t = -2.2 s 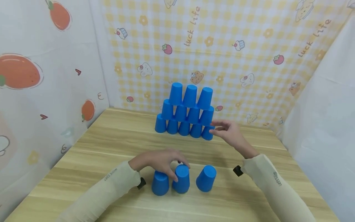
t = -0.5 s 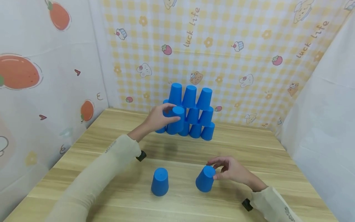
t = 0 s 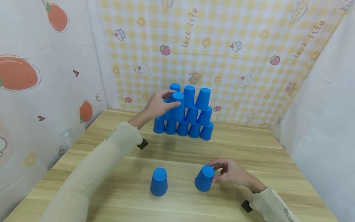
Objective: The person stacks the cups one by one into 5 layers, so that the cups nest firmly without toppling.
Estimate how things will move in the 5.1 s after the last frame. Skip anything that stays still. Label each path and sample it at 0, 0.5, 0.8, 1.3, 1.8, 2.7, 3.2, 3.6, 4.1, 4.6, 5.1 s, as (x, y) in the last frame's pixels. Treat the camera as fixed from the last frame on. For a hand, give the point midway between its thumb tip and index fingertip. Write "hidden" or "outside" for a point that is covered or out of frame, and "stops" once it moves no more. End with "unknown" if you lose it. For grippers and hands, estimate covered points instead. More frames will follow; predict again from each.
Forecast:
blue plastic cup: (177, 107) (178, 91) (181, 83) (182, 74) (184, 76) stops
blue plastic cup: (205, 178) (204, 178) (203, 179) (203, 179) (205, 179) (207, 171) (208, 160) (209, 151) (211, 140) (211, 125) (211, 109)
left hand: (176, 96) (177, 81) (179, 72) (181, 63) (183, 65) (183, 68) (180, 72) (176, 77) (173, 84) (173, 90) (171, 96)
right hand: (209, 173) (207, 174) (206, 175) (206, 175) (208, 175) (210, 166) (211, 156) (212, 146) (215, 133) (214, 117) (215, 100)

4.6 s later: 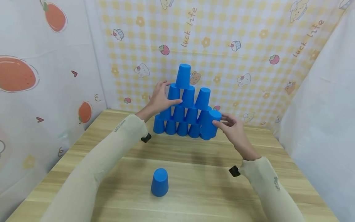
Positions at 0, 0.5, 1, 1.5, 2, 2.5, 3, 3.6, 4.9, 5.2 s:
blue plastic cup: (211, 125) (211, 109) (209, 92) (206, 82) (202, 79) stops
blue plastic cup: (160, 183) (160, 183) (160, 183) (160, 183) (160, 183) (160, 183) (163, 182) (171, 175) (191, 123) (192, 115)
left hand: (173, 90) (171, 96) (172, 112) (176, 138) (166, 172) (161, 183) (162, 181) (170, 173) (188, 119) (190, 110)
right hand: (214, 117) (215, 100) (212, 83) (210, 73) (205, 71) (204, 71) (204, 74) (207, 82) (210, 92) (206, 102)

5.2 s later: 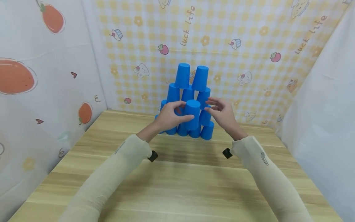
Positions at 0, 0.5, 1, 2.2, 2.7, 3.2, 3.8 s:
blue plastic cup: (191, 115) (193, 103) (199, 82) (198, 51) (195, 54) stops
left hand: (189, 110) (191, 97) (195, 75) (195, 43) (191, 47) (188, 50) (181, 60)
right hand: (205, 102) (200, 120) (189, 134) (185, 152) (186, 152) (189, 149) (193, 137)

